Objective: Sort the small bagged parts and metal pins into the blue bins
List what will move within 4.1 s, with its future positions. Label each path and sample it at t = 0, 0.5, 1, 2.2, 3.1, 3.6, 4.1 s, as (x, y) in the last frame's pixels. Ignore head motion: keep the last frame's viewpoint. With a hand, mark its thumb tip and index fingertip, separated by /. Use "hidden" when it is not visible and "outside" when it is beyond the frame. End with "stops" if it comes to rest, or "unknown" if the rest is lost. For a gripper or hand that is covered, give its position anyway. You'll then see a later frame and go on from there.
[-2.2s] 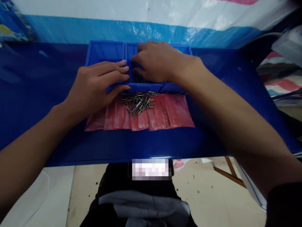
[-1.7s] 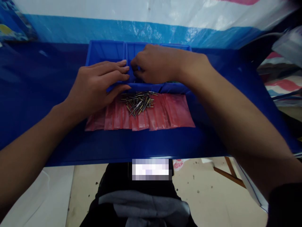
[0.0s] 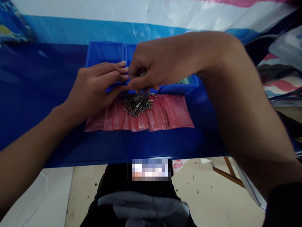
handful of metal pins: (141, 85) (145, 95) hidden hidden hidden hidden hidden
right hand: (131, 88)/(153, 86) (150, 90)/(143, 90) (150, 79)/(142, 85) (134, 79)/(139, 91) unknown

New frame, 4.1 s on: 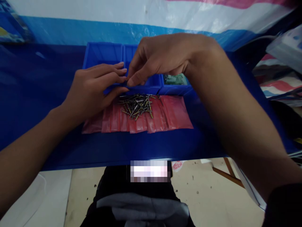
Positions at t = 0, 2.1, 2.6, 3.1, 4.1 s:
right hand: (129, 85)/(131, 87) (141, 75)/(135, 78) (144, 76)/(135, 80) (155, 107)/(153, 104) (157, 94)/(150, 85)

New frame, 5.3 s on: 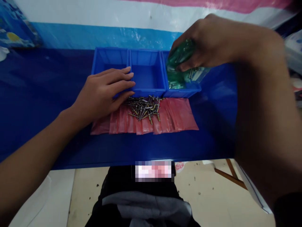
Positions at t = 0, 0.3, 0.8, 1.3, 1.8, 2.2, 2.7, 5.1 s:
bunch of green bagged parts: (184, 63) (169, 64) (120, 112) (127, 112) (171, 108) (174, 104) (153, 105) (153, 105)
left hand: (132, 94)/(137, 88) (110, 67)/(118, 62) (102, 61)/(107, 63) (122, 82)/(126, 78) (127, 90)/(134, 81) (129, 93)/(136, 83) (130, 93)/(137, 83) (128, 95)/(135, 80)
right hand: (175, 64)/(175, 54) (145, 83)/(144, 70) (126, 113)/(111, 116) (156, 116)/(142, 113) (177, 118)/(168, 104) (176, 100)/(173, 91) (154, 114)/(156, 90) unknown

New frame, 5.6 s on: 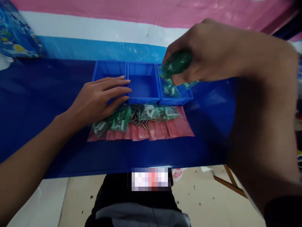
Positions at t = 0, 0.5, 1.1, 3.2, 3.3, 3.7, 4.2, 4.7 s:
bunch of green bagged parts: (176, 66) (118, 109) (134, 118) (142, 120) stops
small green bag of parts: (171, 90) (171, 90) (171, 90) (168, 89) (168, 88) (157, 59) hidden hidden
left hand: (125, 98)/(132, 92) (112, 79)/(118, 80) (121, 90)/(127, 86) (130, 99)/(135, 97) (131, 100)/(135, 97) (107, 78)/(122, 71) (109, 84)/(120, 79) (126, 99)/(132, 93)
right hand: (172, 79)/(166, 70) (115, 110)/(106, 114) (155, 121)/(137, 117) (160, 93)/(160, 83) (162, 97)/(160, 91) (152, 66)/(135, 48) (124, 102)/(122, 96) (158, 101)/(151, 93)

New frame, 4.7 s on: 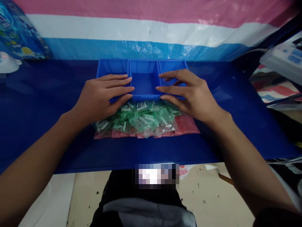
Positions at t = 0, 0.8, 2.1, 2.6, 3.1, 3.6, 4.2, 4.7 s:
left hand: (130, 98)/(136, 91) (124, 89)/(131, 82) (118, 88)/(114, 92) (116, 88)/(114, 91) (117, 87)/(116, 92) (123, 90)/(121, 91) (130, 99)/(135, 90) (123, 91)/(127, 88)
right hand: (162, 99)/(155, 91) (170, 86)/(166, 92) (175, 93)/(177, 109) (169, 97)/(174, 112) unknown

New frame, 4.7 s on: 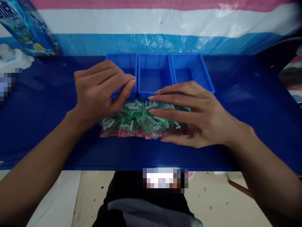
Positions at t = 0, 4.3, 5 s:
left hand: (132, 87)/(136, 83) (138, 90)/(146, 83) (142, 94)/(146, 91)
right hand: (161, 137)/(152, 117) (181, 86)/(177, 90) (164, 112)/(155, 109)

